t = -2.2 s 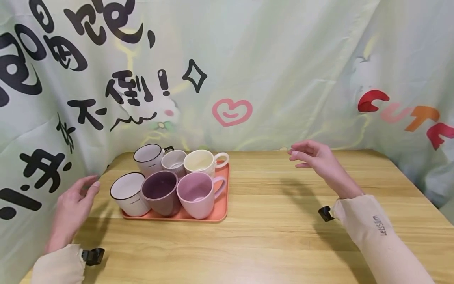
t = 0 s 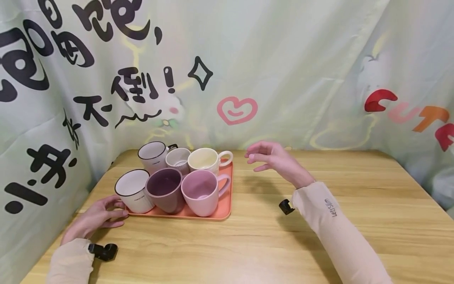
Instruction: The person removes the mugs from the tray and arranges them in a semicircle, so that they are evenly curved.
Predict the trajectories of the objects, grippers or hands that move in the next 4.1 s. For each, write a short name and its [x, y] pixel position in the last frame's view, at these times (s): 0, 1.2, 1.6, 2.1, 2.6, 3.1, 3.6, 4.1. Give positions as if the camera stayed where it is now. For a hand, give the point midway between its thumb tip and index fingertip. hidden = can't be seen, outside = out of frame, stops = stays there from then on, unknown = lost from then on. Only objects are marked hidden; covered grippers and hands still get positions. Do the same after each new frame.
pink mug: [201, 192] [201, 192] [201, 192] [201, 192] [204, 193] [210, 177] [225, 171] [238, 169]
right hand: [252, 155] [234, 164] [229, 171] [224, 181] [225, 185] [233, 172] [247, 168] [260, 168]

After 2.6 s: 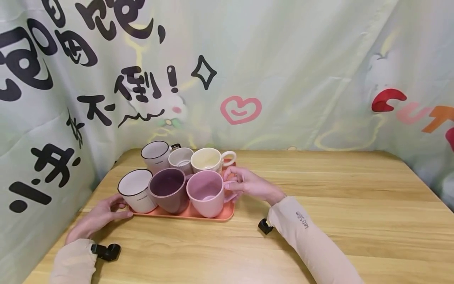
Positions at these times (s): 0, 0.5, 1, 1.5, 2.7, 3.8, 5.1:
pink mug: [206, 193] [213, 177] [228, 171] [242, 170] [266, 175] [279, 187] [279, 187]
right hand: [228, 186] [236, 173] [250, 169] [264, 169] [290, 174] [302, 184] [295, 174]

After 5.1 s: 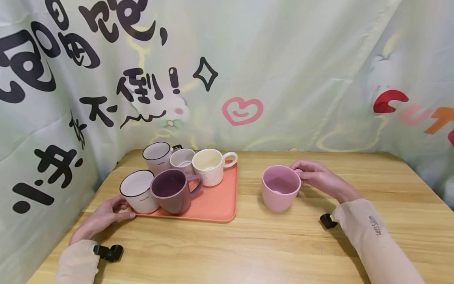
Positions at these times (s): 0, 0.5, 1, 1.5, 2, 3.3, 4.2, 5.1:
right hand: [297, 175] [295, 174] [295, 174] [301, 157] [291, 135] [240, 138] [222, 154] [207, 170]

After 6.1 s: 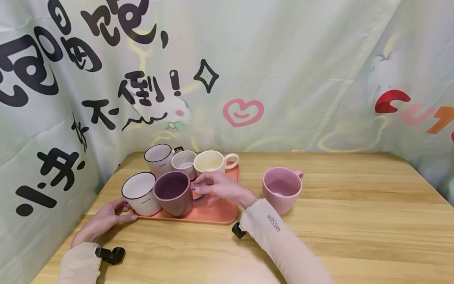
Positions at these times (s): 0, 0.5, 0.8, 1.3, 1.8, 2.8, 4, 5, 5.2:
dark purple mug: [174, 193] [174, 194] [174, 192] [181, 181] [194, 169] [227, 152] [260, 143] [280, 147] [283, 148]
right hand: [197, 189] [194, 189] [196, 186] [205, 176] [219, 163] [251, 149] [285, 141] [304, 145] [307, 147]

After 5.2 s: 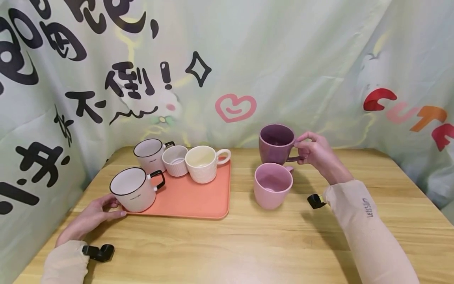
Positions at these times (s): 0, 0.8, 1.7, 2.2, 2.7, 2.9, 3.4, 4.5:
dark purple mug: [276, 144] [281, 152] [279, 156] stops
right hand: [300, 144] [305, 152] [301, 153] [298, 151] [298, 146] [306, 135] [295, 125] [249, 116]

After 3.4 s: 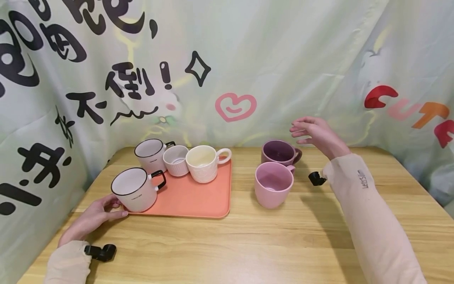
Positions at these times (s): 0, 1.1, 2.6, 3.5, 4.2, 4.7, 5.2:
right hand: [296, 123] [249, 115] [200, 142] [178, 159] [169, 166] [165, 170] [159, 185]

